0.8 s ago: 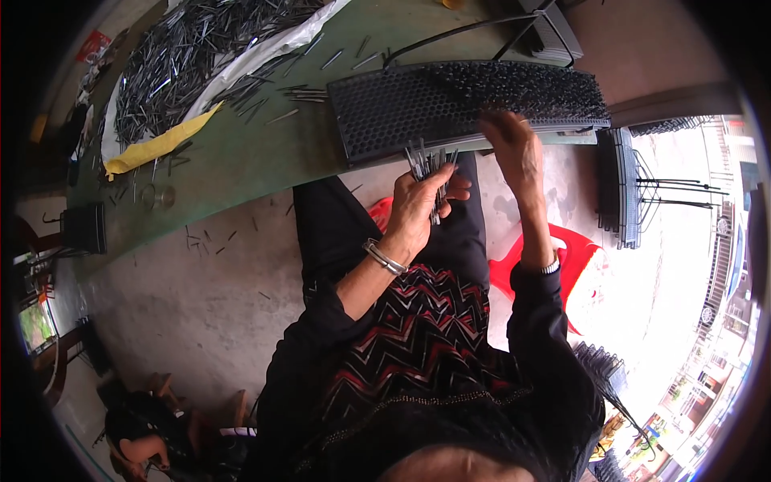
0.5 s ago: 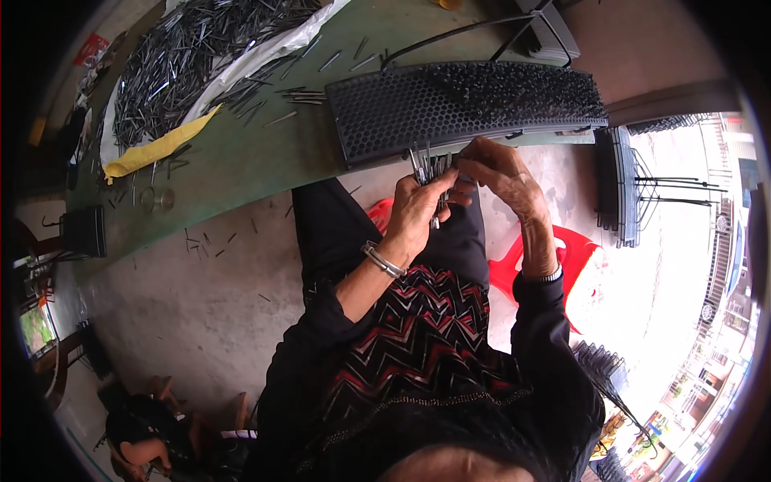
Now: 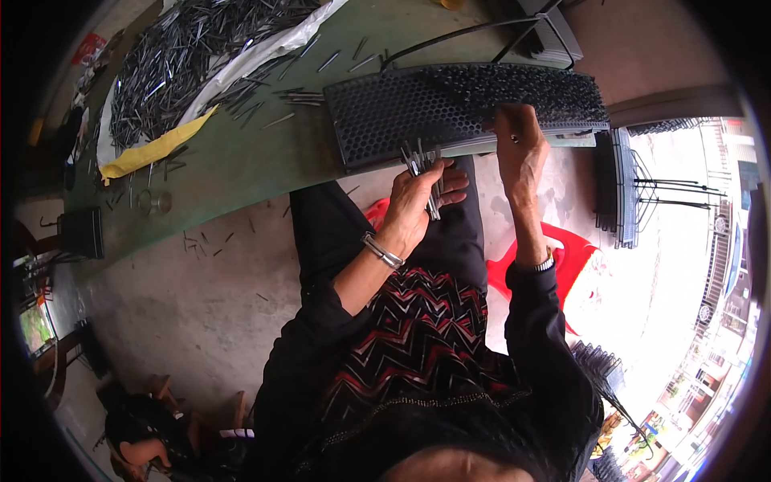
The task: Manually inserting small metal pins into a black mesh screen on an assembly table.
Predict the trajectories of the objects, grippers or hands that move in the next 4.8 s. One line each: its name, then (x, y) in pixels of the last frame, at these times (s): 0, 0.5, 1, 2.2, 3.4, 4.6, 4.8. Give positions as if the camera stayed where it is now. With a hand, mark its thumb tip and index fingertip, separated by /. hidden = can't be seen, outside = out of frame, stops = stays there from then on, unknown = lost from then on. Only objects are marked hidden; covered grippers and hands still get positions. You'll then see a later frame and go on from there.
left hand: (441, 158)/(452, 162) (444, 165)/(451, 166) (445, 163)/(452, 165) (453, 172)/(457, 173) (446, 157)/(457, 161) (450, 172)/(457, 178) (456, 177)/(464, 181)
right hand: (501, 114)/(503, 110) (491, 110)/(494, 106) (478, 111)/(480, 105) (463, 163)/(461, 163) (506, 120)/(505, 118) (469, 159)/(467, 151) (469, 169)/(469, 171)

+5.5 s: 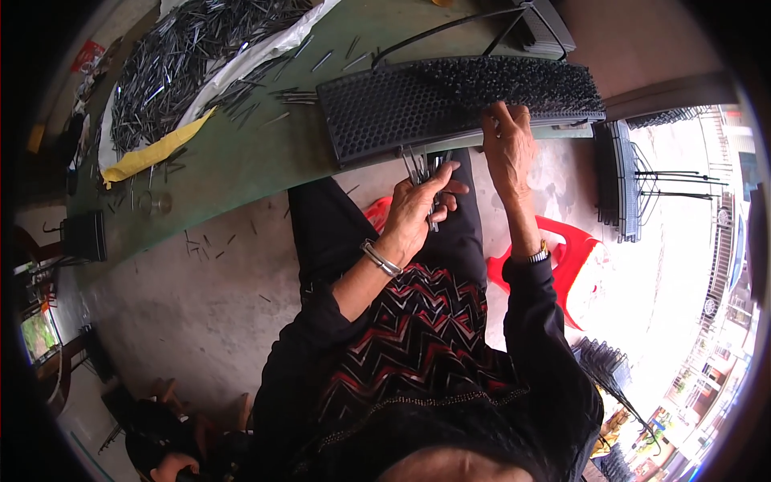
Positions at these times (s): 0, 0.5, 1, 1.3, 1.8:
bundle of thin metal pins: (423, 180) (420, 179) (411, 171) (402, 162) (394, 159)
left hand: (447, 164)/(457, 169) (446, 166)/(454, 172) (424, 146)/(436, 156) (415, 140)/(430, 149) (407, 136)/(421, 145)
right hand: (489, 114)/(493, 111) (458, 157)/(457, 157) (453, 64)/(457, 59) (427, 57)/(433, 54) (412, 64)/(417, 59)

